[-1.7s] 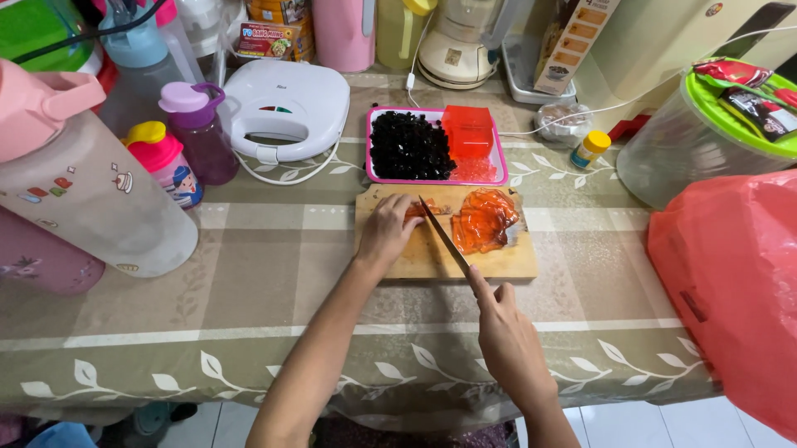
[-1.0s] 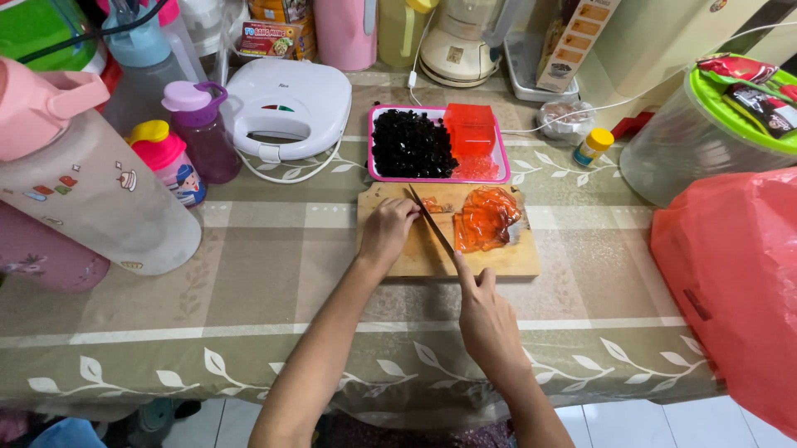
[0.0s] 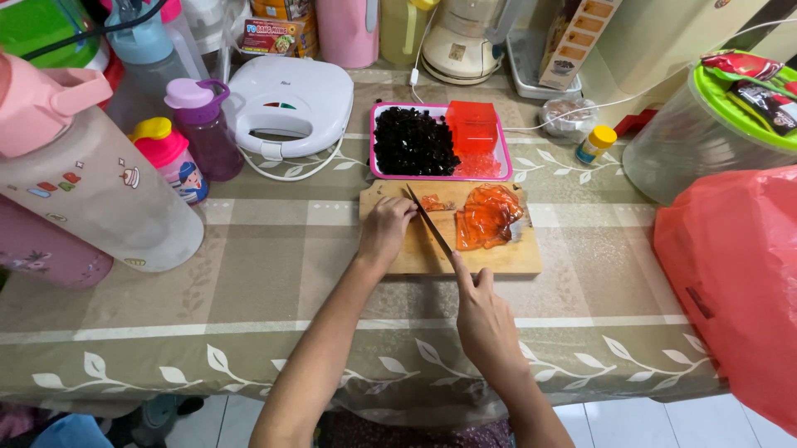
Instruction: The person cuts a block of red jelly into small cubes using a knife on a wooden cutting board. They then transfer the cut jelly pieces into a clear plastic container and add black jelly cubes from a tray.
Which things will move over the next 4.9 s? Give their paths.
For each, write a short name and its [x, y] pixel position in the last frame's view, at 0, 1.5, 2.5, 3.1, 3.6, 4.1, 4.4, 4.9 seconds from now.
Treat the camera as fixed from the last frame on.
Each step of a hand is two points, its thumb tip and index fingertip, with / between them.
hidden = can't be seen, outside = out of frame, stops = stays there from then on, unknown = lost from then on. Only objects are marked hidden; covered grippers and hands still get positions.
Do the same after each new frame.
kitchen knife: [442, 243] [448, 253] [457, 269] [453, 322] [448, 312] stops
left hand: [412, 217]/[413, 209] [407, 214]/[408, 201] [409, 214]/[407, 205] [422, 221]/[414, 201] [421, 222]/[414, 207] [422, 210]/[421, 202] [418, 204]/[417, 200] [402, 209]/[406, 192]
right hand: [479, 301]/[457, 255] [490, 319]/[464, 266] [507, 337]/[476, 282] [506, 337]/[476, 324] [484, 319]/[459, 300] [439, 217]/[428, 190] [439, 222]/[431, 197] [437, 223]/[426, 199]

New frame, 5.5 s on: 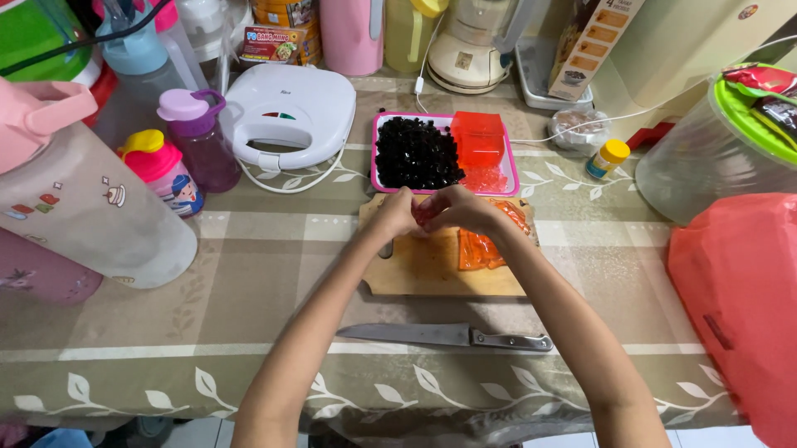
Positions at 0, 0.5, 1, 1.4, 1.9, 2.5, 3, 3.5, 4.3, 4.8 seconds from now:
handful of diced red jelly: [423, 214] [485, 161] [496, 159] [489, 177] stops
small bunch of red jelly bits: hidden hidden hidden [423, 224] [420, 219] [422, 217] [421, 227] [425, 218] [502, 149] [489, 169]
left hand: [426, 237]/[417, 209] [484, 178]/[483, 149] [484, 170]/[496, 138] [465, 176]/[470, 163] [414, 221]/[417, 199] [425, 240]/[420, 201] [413, 229]/[415, 219] [432, 243]/[422, 215] [492, 161]/[501, 143] [475, 158]/[481, 140]
right hand: [423, 234]/[418, 213] [484, 172]/[490, 152] [503, 163]/[499, 140] [497, 162]/[492, 142] [439, 202]/[426, 196] [433, 224]/[423, 220] [424, 238]/[420, 222] [423, 229]/[423, 214] [508, 158]/[499, 141] [504, 159]/[496, 141]

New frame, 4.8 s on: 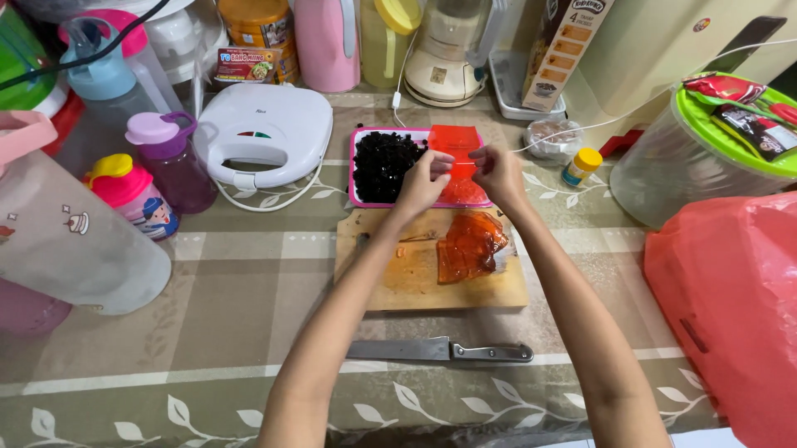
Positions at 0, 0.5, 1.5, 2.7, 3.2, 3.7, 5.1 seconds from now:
red plastic bag: [732, 309] [732, 309] [732, 309] [732, 309] outside outside outside
left hand: [449, 174]/[454, 156] [364, 216]/[361, 204] [377, 228]/[376, 216] [627, 321]/[642, 310] [782, 429]/outside [763, 442]/outside [724, 397]/outside
right hand: [478, 174]/[470, 156] [396, 270]/[377, 261] [436, 213]/[431, 205] outside outside [769, 447]/[780, 439] outside

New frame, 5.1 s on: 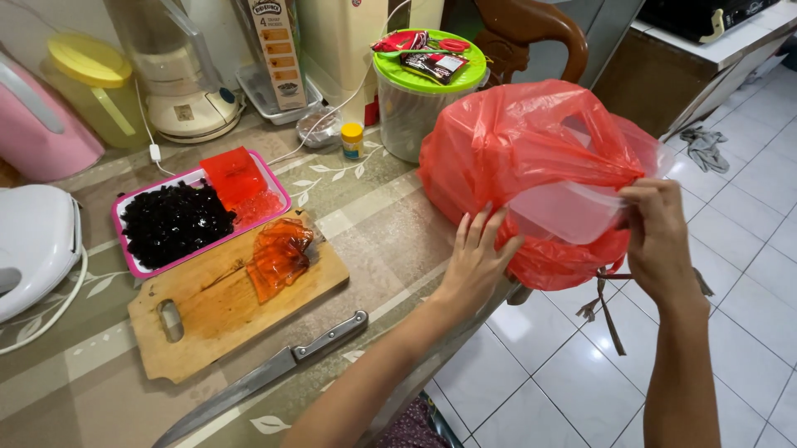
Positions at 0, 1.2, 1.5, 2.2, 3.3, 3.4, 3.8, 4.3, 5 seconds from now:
kitchen knife: [273, 368] [273, 368] [273, 368] [273, 368] [263, 371] [268, 361] [357, 291] [345, 215] [330, 222]
clear plastic container: [585, 199] [521, 248] [503, 262] [242, 329] [147, 390] [155, 381] [133, 371] [176, 365] [195, 353]
red plastic bag: [523, 168] [528, 150] [505, 200] stops
left hand: [492, 259]/[520, 237] [508, 213]/[507, 201] [412, 282]/[419, 268] outside/[105, 361] outside outside outside outside/[38, 441] outside/[94, 444]

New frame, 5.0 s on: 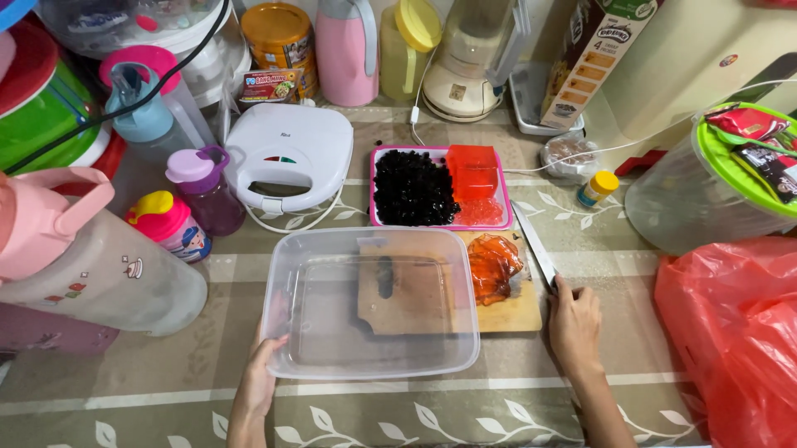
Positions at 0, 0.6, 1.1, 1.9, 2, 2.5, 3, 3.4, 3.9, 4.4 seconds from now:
kitchen knife: [548, 271] [515, 268] stops
handful of black jelly cubes: hidden hidden hidden hidden hidden [406, 194] [408, 193] [413, 185] [422, 163] [423, 144]
left hand: [276, 340]/[290, 330] [383, 202]/[380, 173] [389, 193]/[377, 176] [374, 203]/[368, 178] [374, 200]/[369, 176] [402, 224]/[389, 178] [409, 222]/[394, 178] [416, 214]/[401, 179] [427, 190]/[411, 157] [433, 174]/[418, 139]
right hand: [553, 297]/[559, 278] [441, 208]/[437, 175] [384, 140]/[380, 133] [359, 146]/[359, 142] [362, 143]/[362, 137] [420, 193]/[413, 168] [408, 220]/[407, 174] [417, 204]/[410, 178] [422, 181]/[418, 153] [420, 162]/[418, 137]

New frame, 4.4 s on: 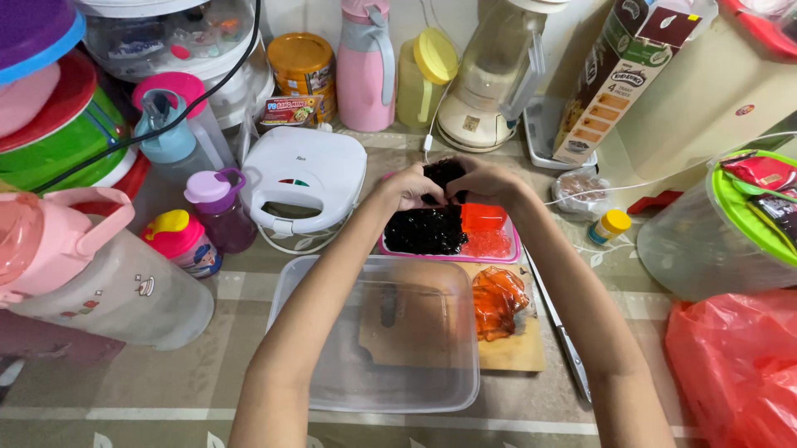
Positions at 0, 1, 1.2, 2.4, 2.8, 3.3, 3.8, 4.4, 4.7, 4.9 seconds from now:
handful of black jelly cubes: [443, 177] [404, 249] [391, 304] [394, 334] [394, 337] [391, 342] [389, 347] [385, 338] stops
left hand: [452, 207]/[438, 170] [407, 282]/[399, 242] [383, 313]/[389, 288] [379, 319]/[386, 295] [412, 316]/[394, 300] [415, 328]/[396, 323] [401, 343]/[401, 321] [412, 217]/[406, 190] [420, 228]/[407, 183] [419, 229]/[407, 187]
right hand: [440, 196]/[439, 170] [408, 272]/[397, 240] [403, 301]/[392, 286] [425, 299]/[417, 301] [425, 302]/[425, 305] [421, 311]/[421, 311] [441, 193]/[438, 188] [441, 201]/[442, 193] [440, 197]/[437, 181] [435, 197]/[436, 183]

